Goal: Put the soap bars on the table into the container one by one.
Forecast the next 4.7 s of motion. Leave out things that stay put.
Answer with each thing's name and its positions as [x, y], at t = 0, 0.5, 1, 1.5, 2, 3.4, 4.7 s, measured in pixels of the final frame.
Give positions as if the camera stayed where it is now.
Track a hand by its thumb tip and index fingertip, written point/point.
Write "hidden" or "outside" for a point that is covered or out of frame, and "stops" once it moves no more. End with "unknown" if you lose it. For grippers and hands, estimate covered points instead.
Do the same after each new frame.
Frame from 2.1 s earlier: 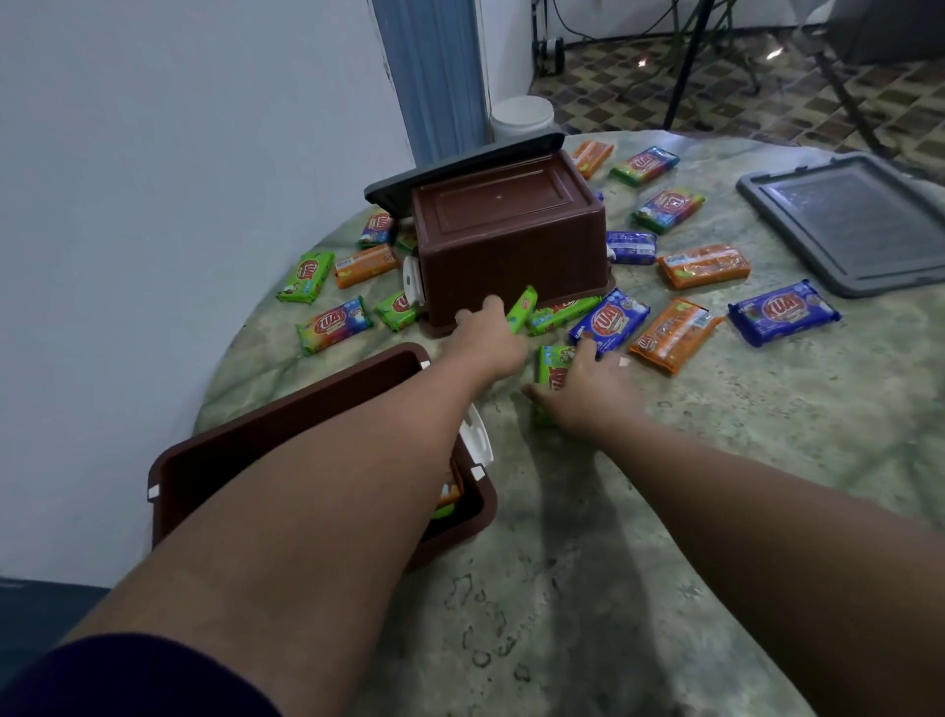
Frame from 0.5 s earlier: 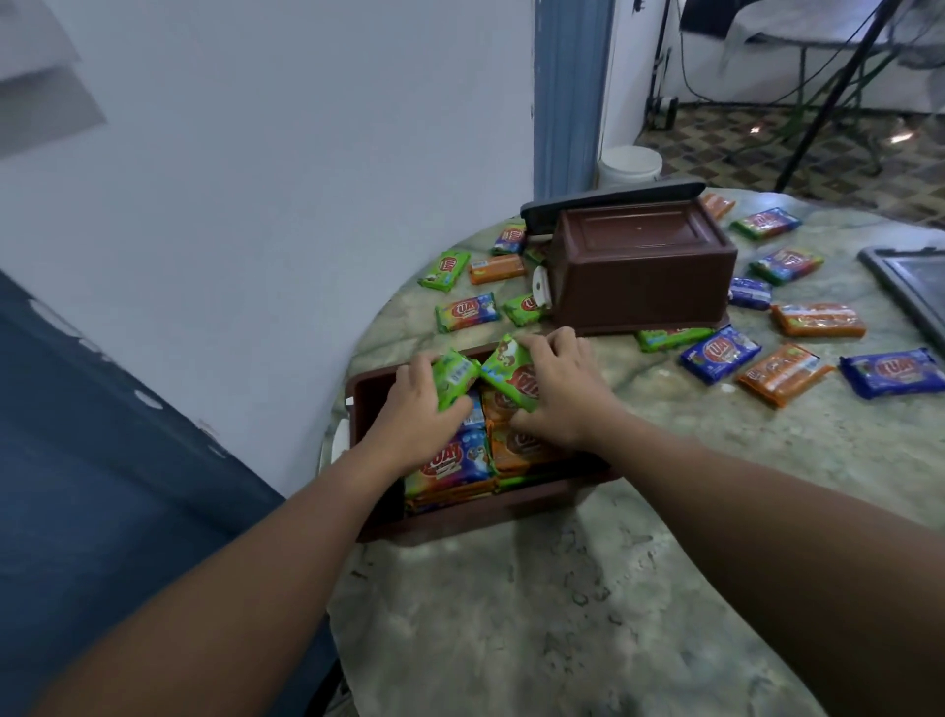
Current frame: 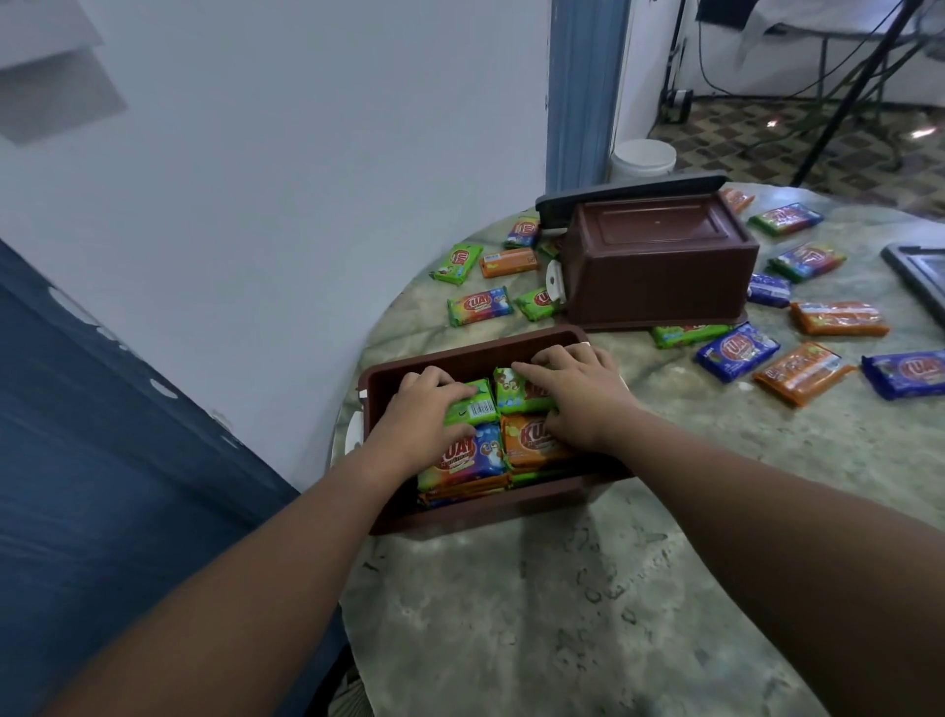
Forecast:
rainbow soap bar: [480, 306] [480, 306] [480, 306] [480, 306] [489, 302] [457, 308] [458, 292]
green soap bar: [536, 303] [536, 303] [536, 303] [536, 303] [533, 305] [520, 331] [521, 285]
left hand: [475, 425]/[475, 381] [484, 427]/[478, 380] [490, 480]/[492, 436] [486, 326]/[468, 344] [481, 304]/[472, 301] [461, 330]/[442, 292] [473, 314]/[453, 270]
right hand: [545, 411]/[514, 356] [528, 405]/[509, 367] [525, 464]/[504, 381] [510, 318]/[513, 311] [525, 302]/[528, 289] [519, 322]/[505, 316] [498, 309]/[520, 254]

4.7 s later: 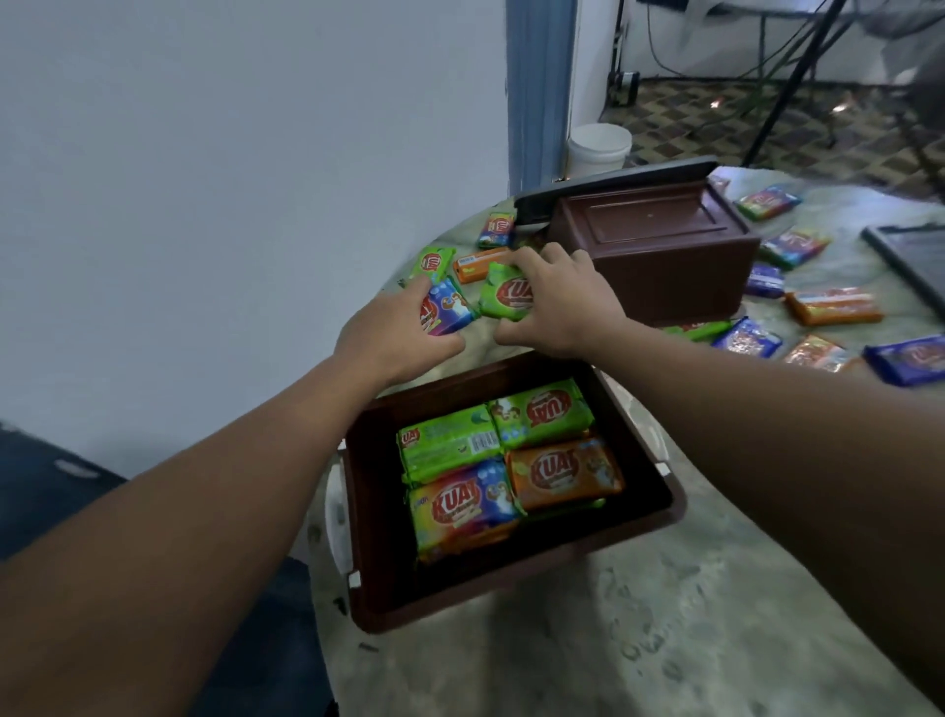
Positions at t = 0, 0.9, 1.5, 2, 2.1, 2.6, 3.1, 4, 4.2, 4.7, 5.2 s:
rainbow soap bar: [440, 309] [478, 471] [479, 484] [463, 494] stops
green soap bar: [508, 293] [532, 431] [530, 446] [543, 462] stops
brown plastic container: [502, 480] [502, 480] [502, 480] [502, 477] [498, 474] [496, 469] [513, 503] [580, 584] [609, 610] [671, 647] [810, 714]
left hand: [464, 338]/[433, 284] [521, 522]/[482, 435] [507, 525]/[486, 459] [417, 462]/[353, 429] [402, 464]/[331, 450] [362, 462]/[331, 457] [363, 514]/[332, 511] [409, 639]/[367, 641] [433, 677]/[389, 687] outside outside
right hand: [493, 329]/[511, 262] [543, 503]/[532, 411] [552, 501]/[525, 428] [586, 404]/[607, 363] [587, 417]/[599, 382] [597, 407]/[588, 382] [609, 427]/[590, 403] [658, 466]/[635, 446] [682, 480]/[653, 462] [727, 497]/[696, 481] [819, 530]/[769, 509]

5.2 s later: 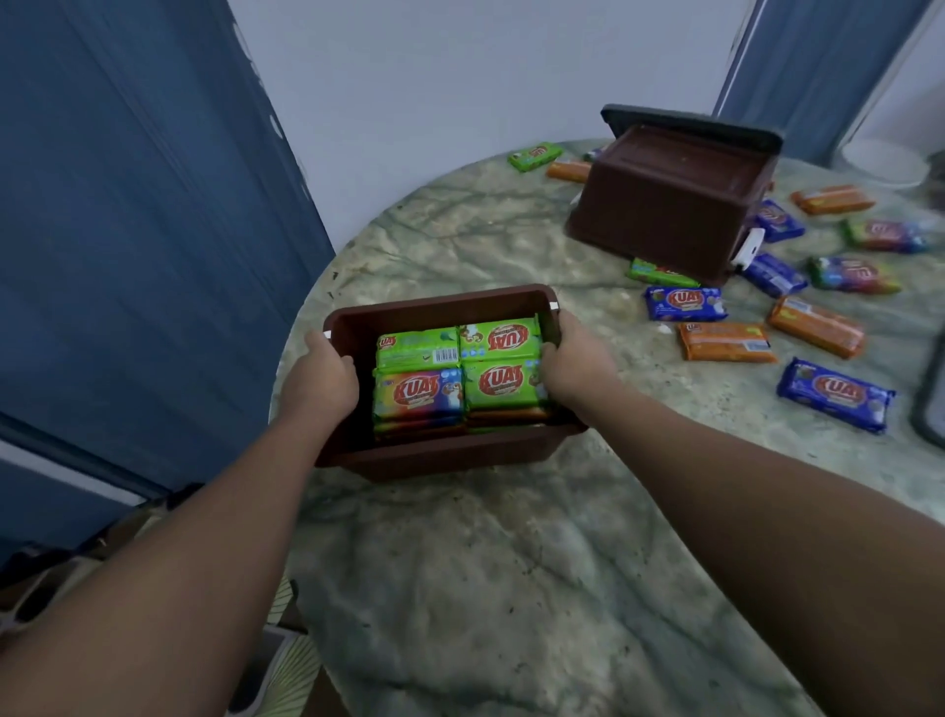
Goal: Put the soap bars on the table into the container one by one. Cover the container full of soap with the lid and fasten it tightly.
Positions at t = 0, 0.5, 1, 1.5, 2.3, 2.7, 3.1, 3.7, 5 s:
brown plastic container: [449, 381] [467, 409] [520, 453] [557, 487] [674, 559] [739, 607] [771, 631] [786, 644] [786, 644]
gray plastic lid: [933, 399] [933, 399] [933, 399] [933, 399] [933, 399] [933, 399] [933, 399] [933, 399] outside
left hand: [344, 354]/[317, 338] [352, 388]/[324, 372] [389, 444]/[357, 437] [416, 476]/[378, 467] [505, 557]/[463, 545] [553, 611]/[511, 608] [579, 636]/[534, 636] [910, 450]/[872, 439] outside
right hand: [551, 347]/[542, 328] [573, 363]/[563, 349] [624, 390]/[609, 378] [666, 417]/[643, 390] [767, 462]/[736, 430] [814, 494]/[783, 468] [836, 505]/[804, 477] [929, 415]/[888, 402] outside

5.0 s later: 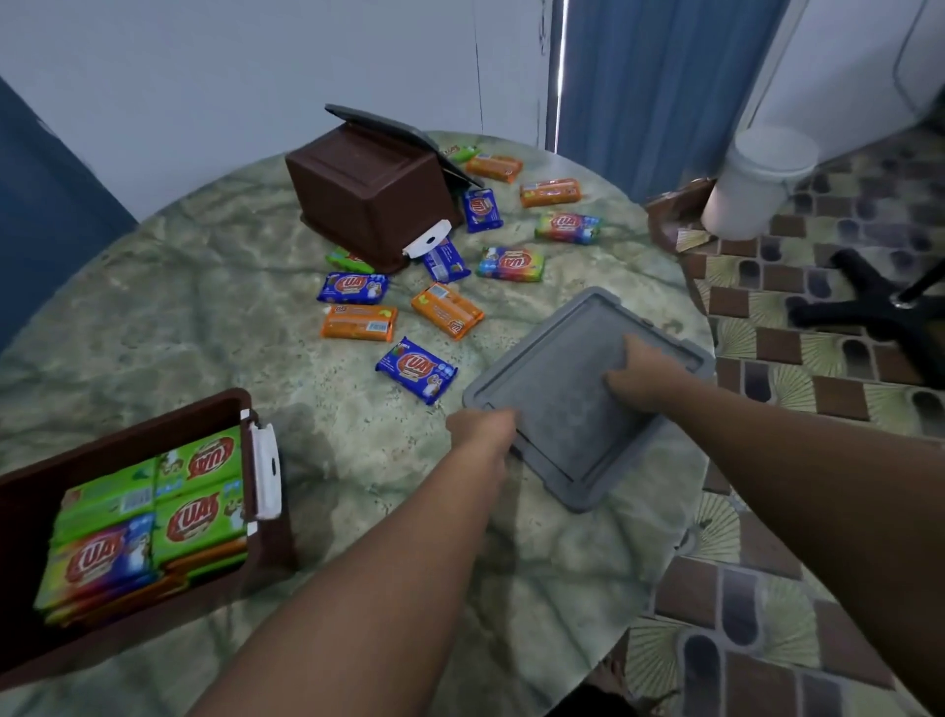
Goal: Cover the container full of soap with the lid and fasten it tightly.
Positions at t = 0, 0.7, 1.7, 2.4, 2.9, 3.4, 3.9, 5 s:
gray plastic lid: [582, 393] [505, 349] [246, 403] [206, 467] [203, 498] [202, 498] [195, 497] [176, 508]
left hand: [526, 413]/[497, 415] [393, 319]/[403, 325] [77, 375]/[50, 392] [12, 457]/outside outside [21, 533]/[29, 530] [4, 537]/[24, 544] outside
right hand: [603, 374]/[628, 342] [603, 303]/[613, 317] [312, 357]/[319, 379] [232, 407]/[271, 428] [223, 431]/[271, 434] [235, 421]/[293, 430] [237, 417]/[302, 422] [236, 420]/[290, 427]

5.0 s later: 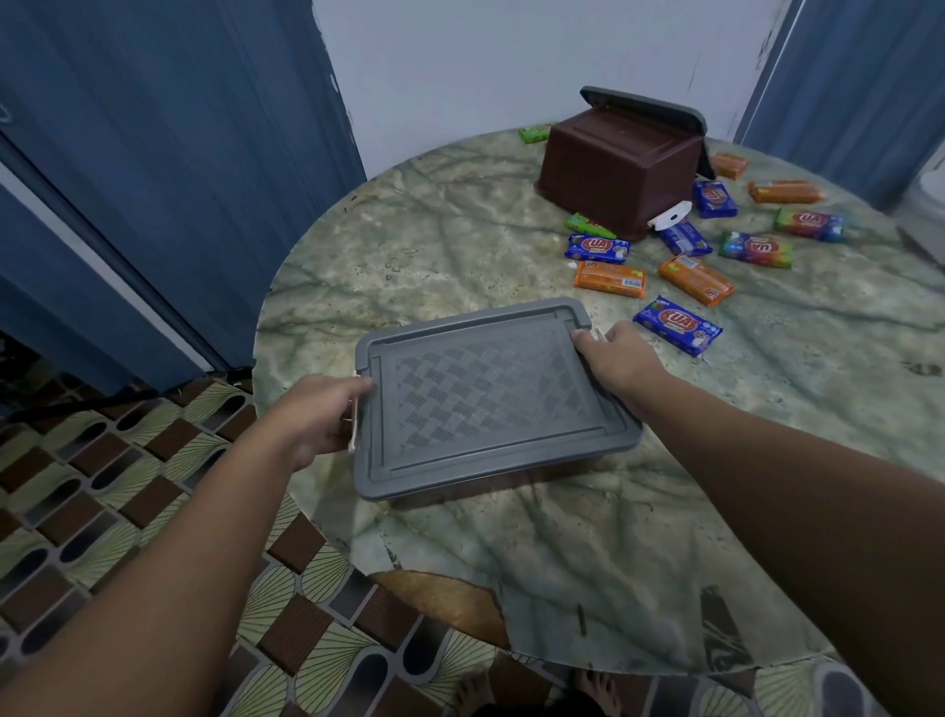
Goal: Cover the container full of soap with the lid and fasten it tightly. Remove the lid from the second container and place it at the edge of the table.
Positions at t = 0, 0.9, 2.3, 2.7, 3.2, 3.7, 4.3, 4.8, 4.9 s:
gray plastic lid: [489, 395] [489, 394] [465, 399] [463, 416] [440, 418] stops
left hand: [372, 384]/[373, 402] [388, 388]/[375, 387] [366, 388]/[350, 378] [355, 408]/[351, 400] [415, 292]/[392, 282] [574, 228]/[561, 229] [626, 224]/[616, 224] [650, 235]/[636, 237] [646, 237]/[634, 237]
right hand: [578, 324]/[601, 344] [581, 325]/[594, 367] [569, 346]/[567, 364] [559, 358]/[547, 379] [574, 312]/[572, 320] [657, 241]/[648, 256] [690, 224]/[676, 235] [707, 228]/[695, 229] [704, 229]/[691, 228]

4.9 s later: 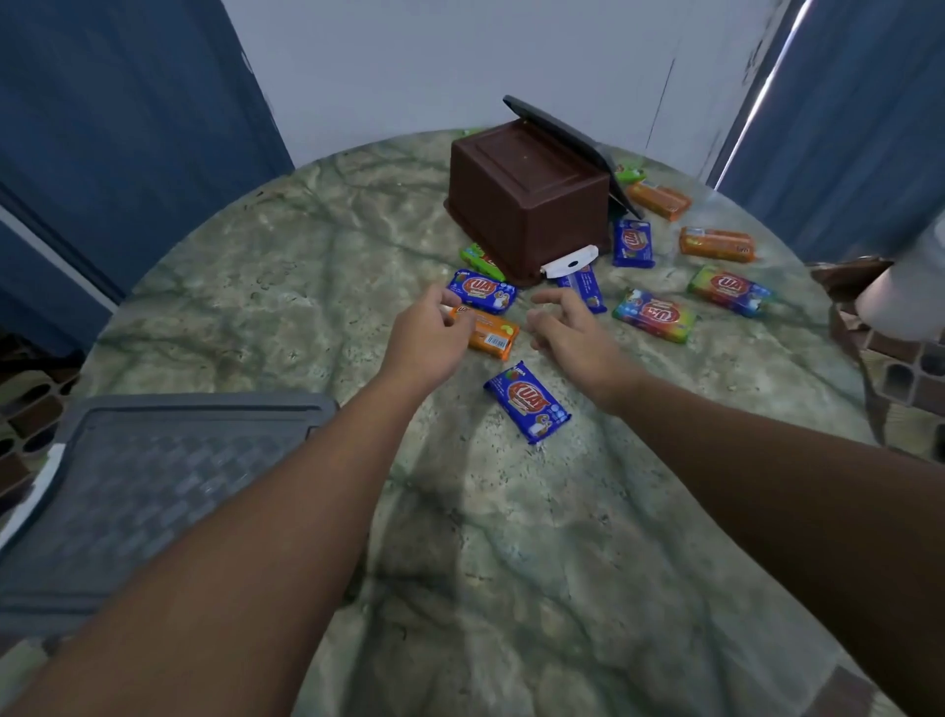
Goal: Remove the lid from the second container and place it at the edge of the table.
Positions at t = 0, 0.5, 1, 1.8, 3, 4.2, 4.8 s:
gray plastic lid: [569, 139] [569, 139] [569, 139] [569, 139] [579, 150] [590, 273] [569, 362]
left hand: [469, 307]/[460, 302] [527, 303]/[516, 292] [584, 255]/[570, 250] [640, 203]/[621, 211] [626, 158]/[616, 177] [546, 227]/[532, 233] [498, 333]/[487, 339]
right hand: [530, 308]/[527, 301] [589, 294]/[590, 277] [639, 253]/[636, 236] [659, 210]/[657, 194] [645, 191]/[625, 174] [655, 181]/[642, 198] [636, 272]/[631, 287]

